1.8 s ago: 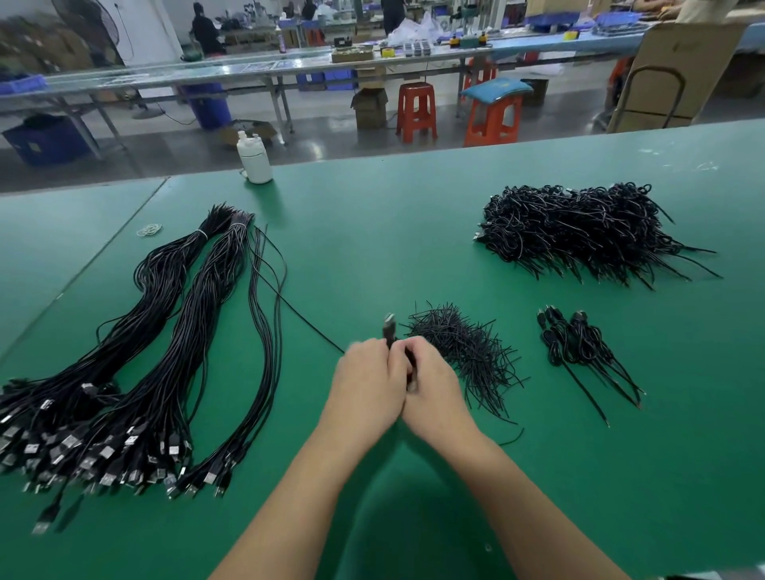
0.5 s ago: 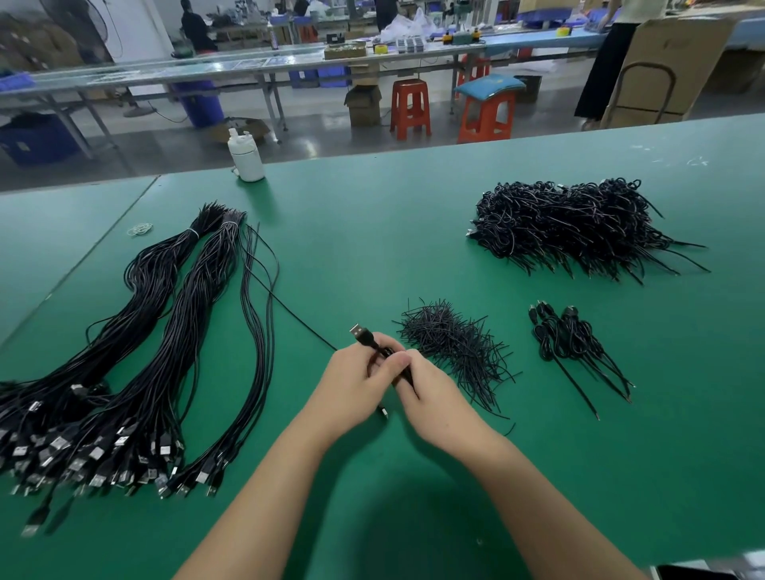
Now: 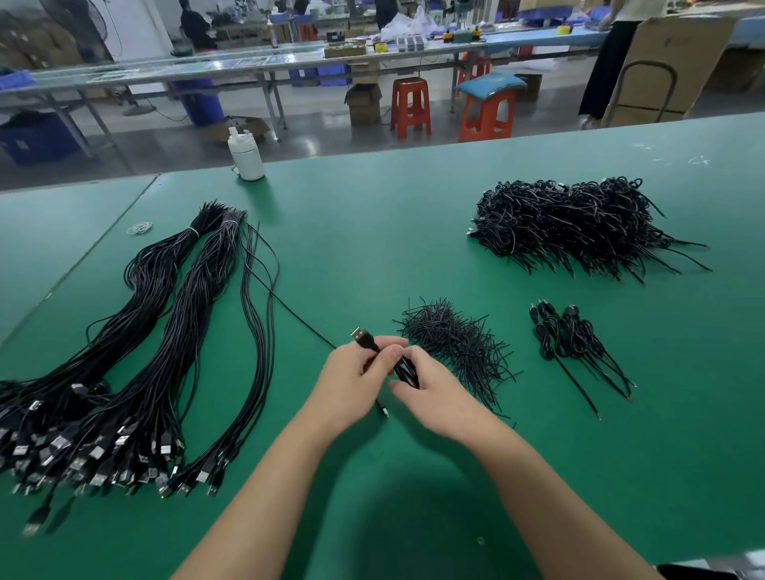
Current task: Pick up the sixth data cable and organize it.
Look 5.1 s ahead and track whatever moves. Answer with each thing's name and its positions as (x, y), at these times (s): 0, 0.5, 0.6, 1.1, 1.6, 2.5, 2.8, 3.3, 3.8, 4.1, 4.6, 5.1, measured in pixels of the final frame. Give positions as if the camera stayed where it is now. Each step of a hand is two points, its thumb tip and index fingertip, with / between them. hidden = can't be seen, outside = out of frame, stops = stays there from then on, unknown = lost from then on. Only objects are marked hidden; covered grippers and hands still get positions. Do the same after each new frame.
black USB data cable: (403, 368) (403, 376) (399, 373) (418, 361) (493, 350) (427, 363) (427, 374) (408, 374) (403, 378) (395, 382) (399, 396) (403, 397)
black twist tie: hidden hidden hidden hidden (483, 434) (418, 376) (414, 374) (407, 371) (403, 374) (397, 377) (398, 388) hidden
left hand: (395, 349)/(411, 346) (404, 355)/(407, 369) (394, 345)/(396, 364) (414, 345)/(422, 349) (479, 428)/(475, 423) (409, 376)/(420, 371) (402, 370)/(414, 372) (397, 358)/(404, 364) (398, 365)/(404, 373) (397, 359)/(394, 383) (391, 395)/(394, 400) (399, 388)/(396, 392)
right hand: (387, 379)/(386, 362) (387, 375)/(388, 368) (381, 376)/(386, 364) (417, 367)/(418, 387) (491, 353)/(489, 373) (422, 363)/(429, 386) (418, 368)/(420, 388) (404, 378)/(422, 397) (402, 380)/(409, 387) (402, 394)/(417, 402) (396, 399)/(411, 406) (397, 398)/(414, 402)

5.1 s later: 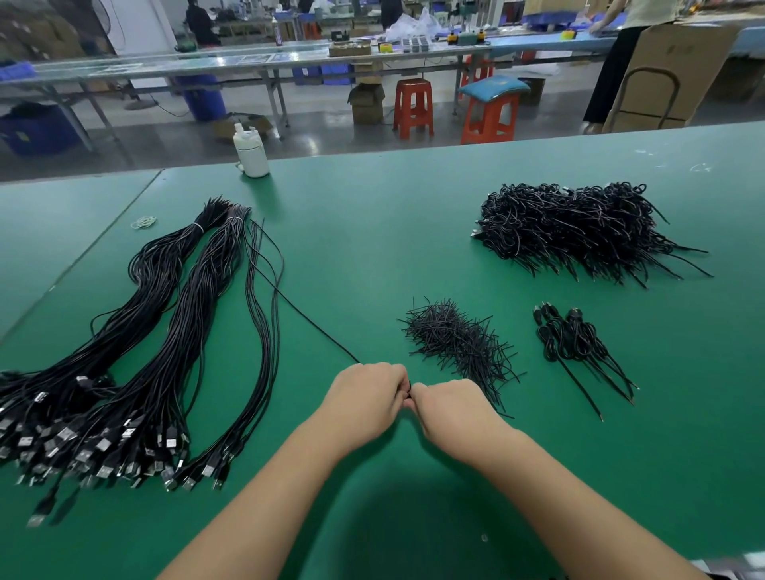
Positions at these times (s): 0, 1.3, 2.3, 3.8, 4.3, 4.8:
black USB data cable: (409, 395) (413, 371) (408, 370) (492, 350) (556, 333) (557, 338)
black USB data cable: (301, 313) (301, 313) (301, 313) (301, 313) (301, 313) (313, 325)
black twist tie: hidden (407, 361) (401, 356) (492, 347) hidden hidden
left hand: (405, 385)/(402, 390) (399, 362)/(402, 364) (393, 356)/(395, 362) (351, 380)/(351, 362) (346, 388)/(348, 372) (374, 396)/(384, 387)
right hand: (403, 396)/(420, 401) (411, 352)/(410, 347) (411, 356)/(402, 352) (493, 337)/(495, 332) (561, 325)/(573, 328) (431, 364)/(429, 371)

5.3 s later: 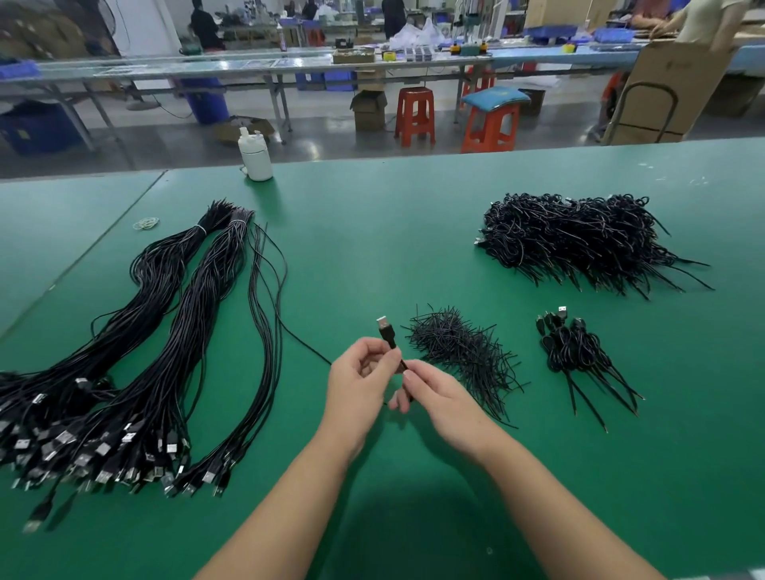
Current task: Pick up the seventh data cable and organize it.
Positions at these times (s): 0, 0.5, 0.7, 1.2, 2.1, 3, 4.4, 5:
black USB data cable: (400, 377) (391, 391) (383, 385) (392, 379) (364, 380) (367, 376) (380, 404) (376, 378)
left hand: (395, 353)/(395, 359) (378, 352)/(408, 352) (336, 314)/(373, 310) (372, 371)/(388, 385) (338, 331)/(364, 325) (363, 345)/(378, 349) (391, 379)/(401, 402) (383, 367)/(375, 398)
right hand: (403, 374)/(389, 383) (386, 378)/(379, 407) (382, 381)/(384, 415) (392, 368)/(398, 394) (380, 396)/(390, 420) (380, 396)/(373, 394) (368, 426)/(392, 420) (384, 397)/(383, 400)

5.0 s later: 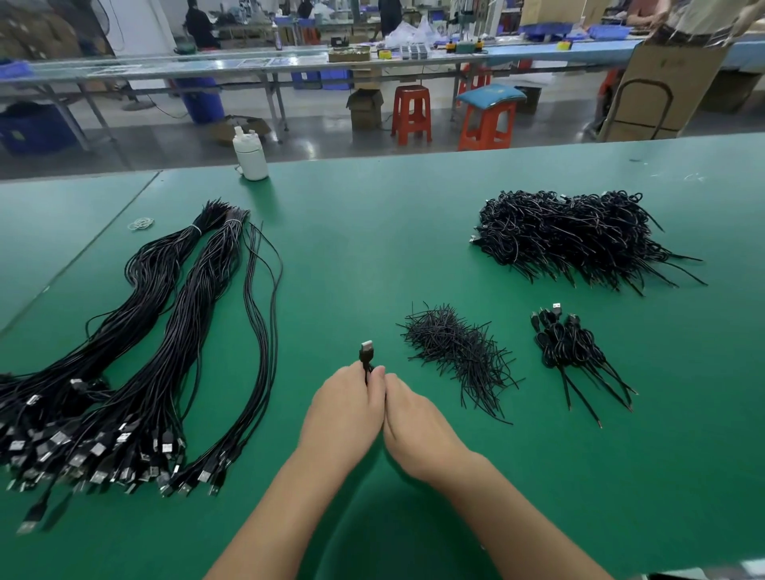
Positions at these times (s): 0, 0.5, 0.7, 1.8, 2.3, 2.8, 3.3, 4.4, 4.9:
black USB data cable: (369, 375) (378, 387) (379, 383) (427, 372) (419, 376) (418, 375) (414, 375) (396, 400) (390, 396)
black twist tie: hidden hidden hidden (402, 325) (391, 387) (406, 398) (404, 383) (395, 398) (386, 393)
left hand: (377, 365)/(369, 395) (382, 378)/(376, 386) (385, 371)/(382, 381) (394, 330)/(391, 336) (386, 390)/(382, 397) (404, 403)/(407, 404) (399, 385)/(405, 385) (391, 388)/(392, 396) (400, 391)/(393, 402)
right hand: (378, 395)/(378, 397) (380, 402)/(369, 390) (381, 394)/(369, 393) (423, 380)/(424, 401) (416, 380)/(402, 389) (417, 384)/(415, 404) (410, 384)/(408, 391) (395, 402)/(405, 419) (395, 411)/(398, 418)

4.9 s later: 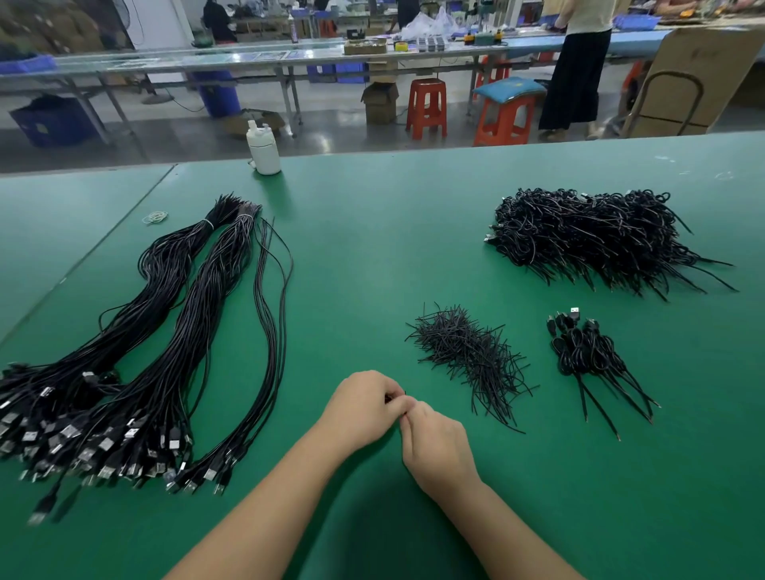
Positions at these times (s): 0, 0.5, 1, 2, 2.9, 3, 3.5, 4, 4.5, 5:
black USB data cable: (398, 399) (388, 395) (377, 390) (399, 380) (406, 388) (404, 384) (409, 402) (405, 384) (410, 396) (419, 389)
black twist tie: (394, 396) (384, 391) (373, 385) (388, 375) (400, 381) (398, 378) (405, 386) (398, 378) (409, 390) (411, 381)
left hand: (409, 395)/(401, 406) (387, 410)/(395, 406) (371, 390)/(370, 392) (380, 379)/(379, 384) (394, 384)/(396, 387) (389, 380)/(389, 384) (395, 394)/(394, 397) (390, 380)/(388, 385) (399, 390)/(401, 391) (399, 379)/(403, 385)
right hand: (403, 415)/(406, 423) (410, 426)/(410, 433) (402, 405)/(381, 372) (396, 392)/(386, 374) (414, 370)/(403, 371) (411, 387)/(396, 371) (407, 382)/(397, 383) (417, 392)/(397, 368) (415, 386)/(401, 394) (422, 400)/(410, 380)

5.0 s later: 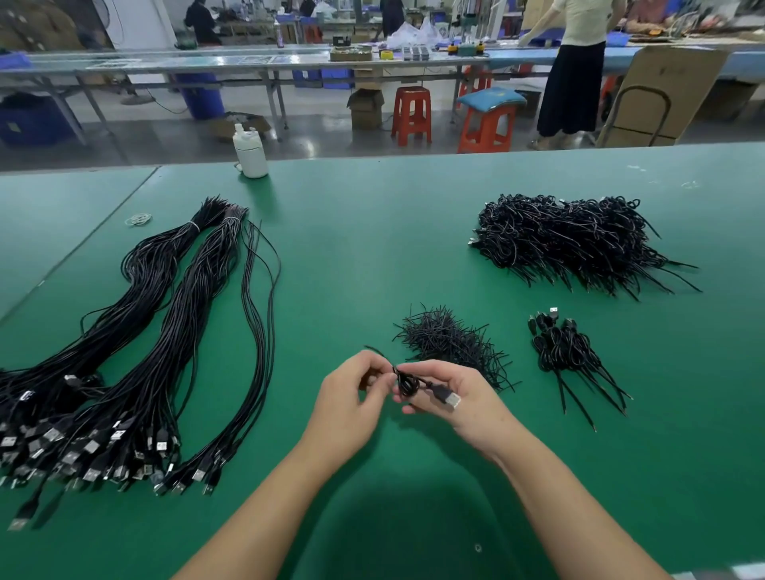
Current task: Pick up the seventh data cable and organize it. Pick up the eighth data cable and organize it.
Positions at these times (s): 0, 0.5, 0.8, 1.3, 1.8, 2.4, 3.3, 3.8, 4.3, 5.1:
black USB data cable: (408, 383) (448, 376) (574, 339) stops
black USB data cable: hidden hidden hidden hidden (271, 329) (276, 330) (304, 346) (320, 353) (328, 362) (377, 378)
black twist tie: (399, 377) (446, 371) hidden hidden hidden hidden hidden hidden hidden hidden
left hand: (388, 375)/(392, 381) (392, 380)/(392, 377) (338, 396)/(341, 385) (334, 396)/(337, 387) (272, 389)/(258, 380) (283, 371)/(286, 370) (378, 396)/(377, 389) (383, 361)/(401, 360) (366, 351)/(408, 347) (350, 352)/(376, 347)
right hand: (409, 395)/(398, 376) (444, 363)/(439, 372) (577, 330)/(577, 339) (496, 335)/(487, 327) (399, 402)/(394, 391) (400, 403)/(394, 392) (394, 401)/(398, 413) (412, 388)/(408, 402) (372, 387)/(374, 419) (380, 372)/(394, 403)

